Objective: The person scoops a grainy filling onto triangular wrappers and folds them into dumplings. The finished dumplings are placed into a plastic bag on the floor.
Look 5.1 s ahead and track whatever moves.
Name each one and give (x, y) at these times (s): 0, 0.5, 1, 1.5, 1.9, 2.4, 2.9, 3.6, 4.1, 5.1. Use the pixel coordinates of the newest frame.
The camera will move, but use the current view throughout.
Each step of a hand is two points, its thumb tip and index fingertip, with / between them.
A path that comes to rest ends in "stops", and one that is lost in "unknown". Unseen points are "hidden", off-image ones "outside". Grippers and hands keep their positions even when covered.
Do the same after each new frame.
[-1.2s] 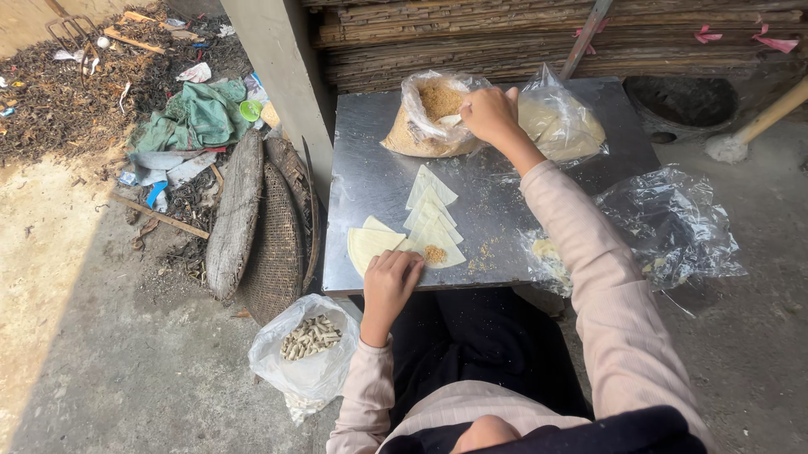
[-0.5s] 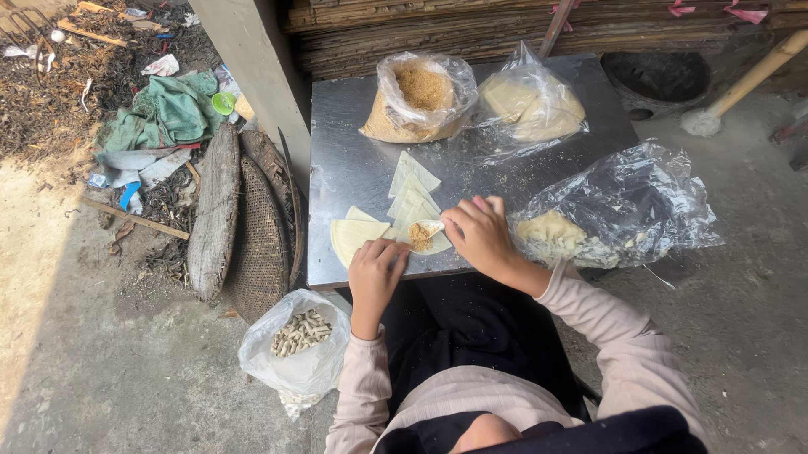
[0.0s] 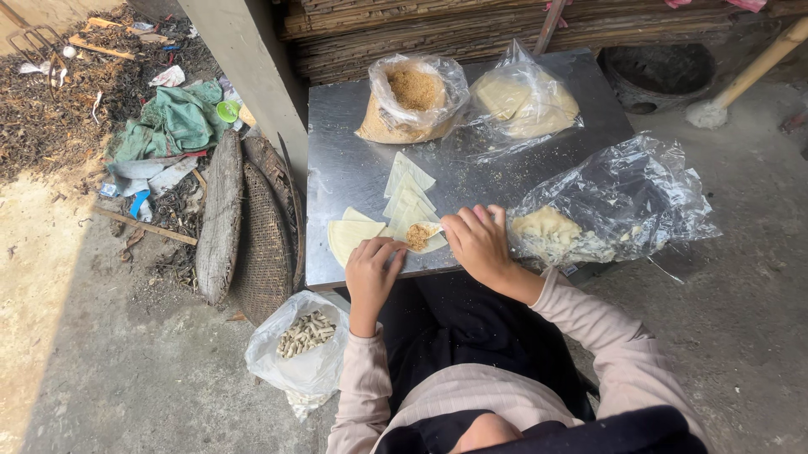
white soup spoon: (431, 230) (478, 203) stops
left hand: (403, 252)/(402, 246) (407, 254)/(410, 233) (411, 258)/(414, 243) (410, 255)/(413, 245) (409, 252)/(411, 243) (414, 260)/(416, 253) (416, 275)/(415, 267) (412, 266)/(411, 261) (412, 258)/(411, 252) (416, 260)/(413, 255)
right hand: (446, 225)/(447, 221) (490, 199)/(493, 201) (443, 247)/(445, 241) (435, 255)/(428, 233) (424, 249)/(417, 230) (427, 260)/(421, 240) (433, 276)/(423, 262) (429, 263)/(425, 256) (420, 249)/(421, 247) (421, 253)/(419, 250)

